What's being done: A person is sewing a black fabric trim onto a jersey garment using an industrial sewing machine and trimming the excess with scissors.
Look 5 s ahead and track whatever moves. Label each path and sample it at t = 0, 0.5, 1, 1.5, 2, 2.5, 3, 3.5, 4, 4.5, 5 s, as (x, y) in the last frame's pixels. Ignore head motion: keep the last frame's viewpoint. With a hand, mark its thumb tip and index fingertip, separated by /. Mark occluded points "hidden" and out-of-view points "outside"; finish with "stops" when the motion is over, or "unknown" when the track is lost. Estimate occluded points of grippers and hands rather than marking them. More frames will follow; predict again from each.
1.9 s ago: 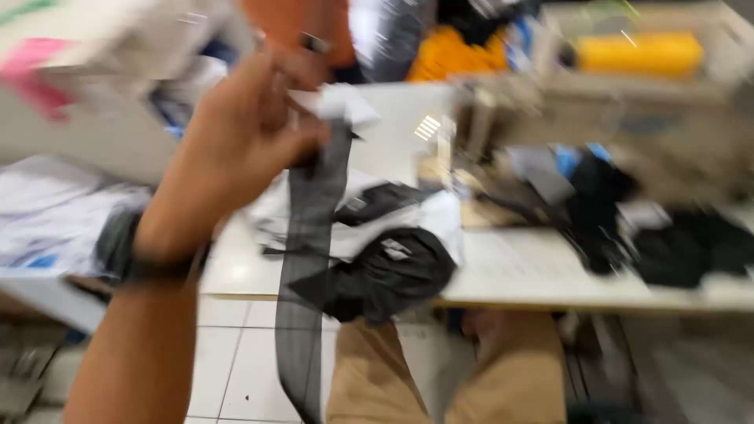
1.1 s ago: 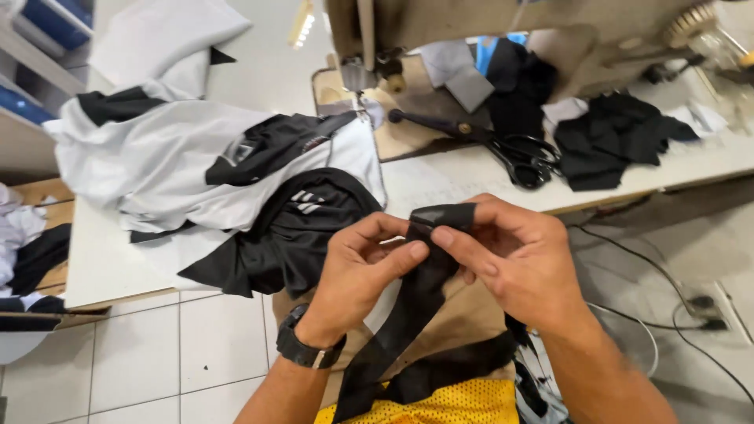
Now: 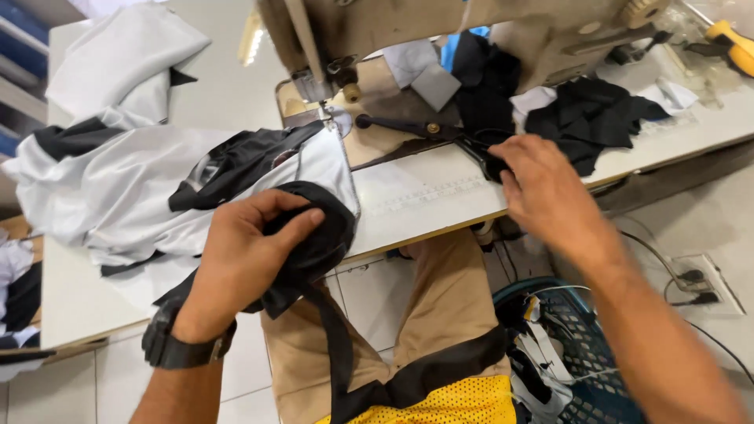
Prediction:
black fabric trim strip: (337, 342) (299, 362) (292, 358) (300, 380) (304, 371) (324, 371) (332, 378) (330, 362) (326, 374) (294, 385) (223, 375)
black tailor scissors: (459, 137) (463, 143) (472, 288) (406, 309) (408, 309) (430, 312) (436, 304) (446, 313) (441, 301) (492, 130) (450, 120)
left hand: (323, 218)/(320, 206) (272, 211)/(275, 212) (283, 196)/(284, 192) (309, 206)/(309, 203) (325, 208)/(330, 206) (354, 199)/(357, 200) (373, 204)/(372, 202) (384, 207)/(384, 212) (384, 212)/(385, 213) (302, 275)/(303, 265) (174, 260)/(187, 229)
right hand: (502, 172)/(495, 152) (497, 184)/(505, 131) (498, 297)/(480, 283) (447, 366)/(418, 298) (431, 357)/(422, 296) (451, 365)/(436, 302) (444, 359)/(443, 305) (459, 370)/(449, 307) (451, 355)/(450, 312) (512, 171)/(506, 149) (381, 281)/(363, 221)

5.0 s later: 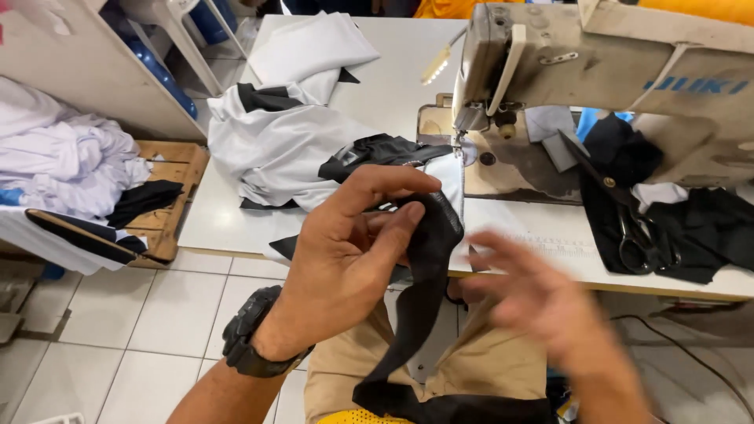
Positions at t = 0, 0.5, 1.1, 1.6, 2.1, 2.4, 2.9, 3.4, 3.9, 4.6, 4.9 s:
black fabric trim strip: (418, 306) (460, 264) (516, 213) (544, 206) (540, 193) (537, 187) (517, 193) (500, 223) (469, 292) (462, 266) (463, 268)
left hand: (415, 206)/(432, 188) (314, 192)/(342, 167) (332, 177)/(349, 157) (373, 190)/(372, 171) (380, 169)/(365, 164) (384, 160)/(357, 137) (367, 134)/(348, 93) (374, 114)/(358, 79) (472, 220)/(488, 167) (445, 179)/(436, 120) (440, 181)/(434, 130)
right hand: (498, 297)/(487, 241) (509, 283)/(494, 269) (611, 233)/(598, 198) (621, 226)/(609, 211) (619, 213)/(628, 211) (590, 207)/(624, 211) (570, 223)/(574, 209) (525, 263)/(527, 252) (480, 346)/(477, 322) (463, 241)/(465, 232) (456, 249)/(459, 240)

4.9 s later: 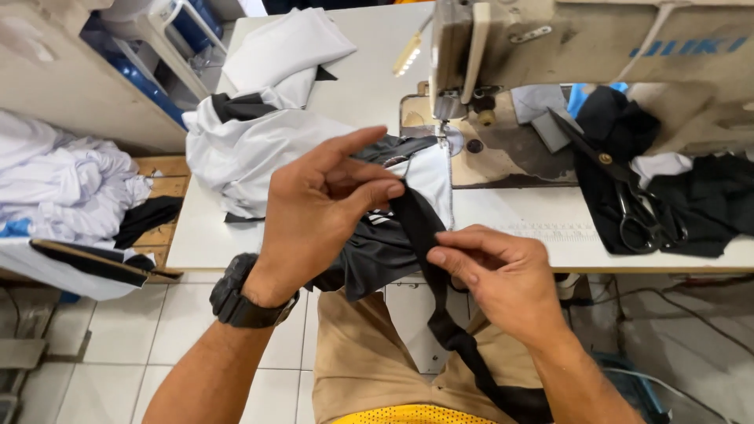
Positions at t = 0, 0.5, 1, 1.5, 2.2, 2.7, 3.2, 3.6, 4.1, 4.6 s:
black fabric trim strip: (436, 277) (444, 282) (453, 277) (459, 287) (447, 278) (457, 278) (442, 260) stops
left hand: (397, 189)/(385, 134) (407, 217)/(417, 191) (403, 210)/(404, 200) (408, 212)/(418, 209) (418, 179)/(417, 177) (428, 165)/(430, 172) (419, 154)/(422, 153) (428, 156)/(431, 154) (432, 153)/(434, 150) (436, 150)/(432, 138)
right hand: (432, 254)/(435, 244) (448, 266)/(451, 266) (458, 261)/(460, 241) (465, 261)/(473, 252) (442, 260)/(441, 253) (439, 222)/(439, 219) (435, 197)/(437, 190) (440, 199)/(442, 191) (444, 196)/(445, 190) (441, 189)/(441, 190)

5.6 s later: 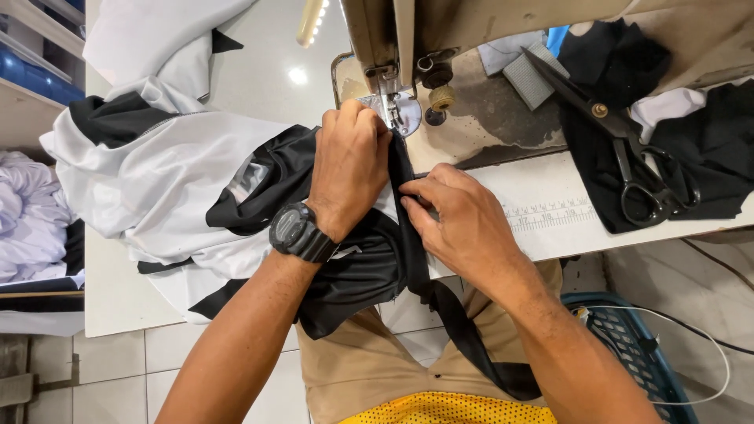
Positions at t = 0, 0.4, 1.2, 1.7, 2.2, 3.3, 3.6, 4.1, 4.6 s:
black fabric trim strip: (417, 277) (418, 274) (414, 278) (414, 276) (412, 275) (405, 262) stops
white and black jersey: (233, 212) (232, 208) (231, 211) (232, 211) (231, 206) (226, 194) stops
left hand: (388, 137)/(376, 136) (385, 129)/(375, 129) (385, 127)/(374, 132) (377, 125)/(367, 128) (397, 176)/(388, 149) (396, 162)/(386, 131) stops
right hand: (407, 198)/(402, 190) (406, 196)/(402, 186) (405, 208)/(406, 176) (406, 208)/(399, 166) (406, 204)/(403, 166) (404, 192)/(399, 148) stops

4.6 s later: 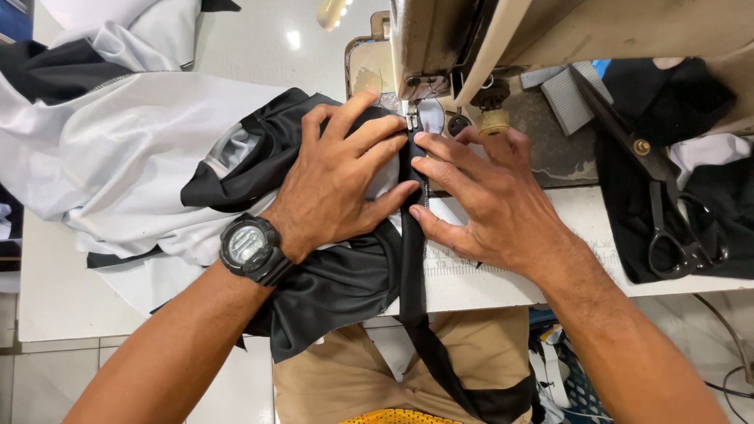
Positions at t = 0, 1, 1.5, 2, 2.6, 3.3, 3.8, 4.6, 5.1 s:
black fabric trim strip: (413, 294) (405, 295) (399, 334) (403, 344) (378, 347) (411, 306) (406, 301) (403, 293) (405, 289)
white and black jersey: (209, 188) (207, 183) (198, 203) (201, 197) (225, 203) (228, 198) (223, 197) (216, 195) (219, 187)
left hand: (414, 182)/(405, 140) (412, 182)/(399, 138) (376, 200)/(373, 147) (363, 223)/(379, 203) (395, 196)/(406, 196) (388, 216)/(412, 205) (398, 230)/(415, 213) (399, 243)/(408, 213) (400, 225)/(410, 194)
right hand: (416, 210)/(418, 163) (411, 208)/(415, 164) (442, 308)/(450, 253) (379, 423)/outside (398, 416)/(407, 369) (427, 250)/(431, 252) (423, 253)/(430, 255) (422, 257)/(429, 248) (424, 239)/(429, 229)

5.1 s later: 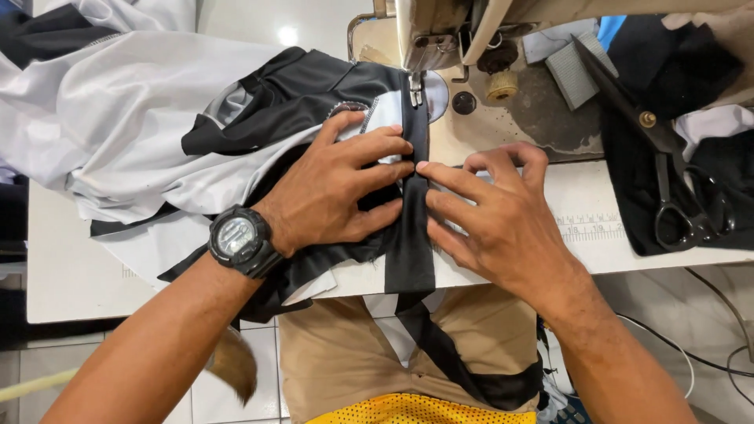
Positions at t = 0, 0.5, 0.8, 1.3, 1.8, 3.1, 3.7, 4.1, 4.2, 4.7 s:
black fabric trim strip: (410, 265) (413, 256) (413, 261) (607, 318) (608, 227) (399, 290) (412, 278) stops
white and black jersey: (224, 159) (221, 140) (194, 176) (199, 175) (200, 178) (214, 168) (230, 164) (222, 162) stops
left hand: (405, 199)/(414, 167) (399, 172)/(412, 141) (334, 212)/(335, 196) (385, 276)/(377, 264) (391, 256)/(383, 250) (398, 164)/(408, 153) (414, 172)/(415, 166) (402, 181)/(407, 184) stops
right hand: (428, 212)/(434, 201) (429, 191)/(429, 176) (412, 350)/(440, 300) (617, 391)/(559, 331) (599, 268)/(580, 261) outside (453, 264)/(448, 245) (424, 216)/(425, 204) stops

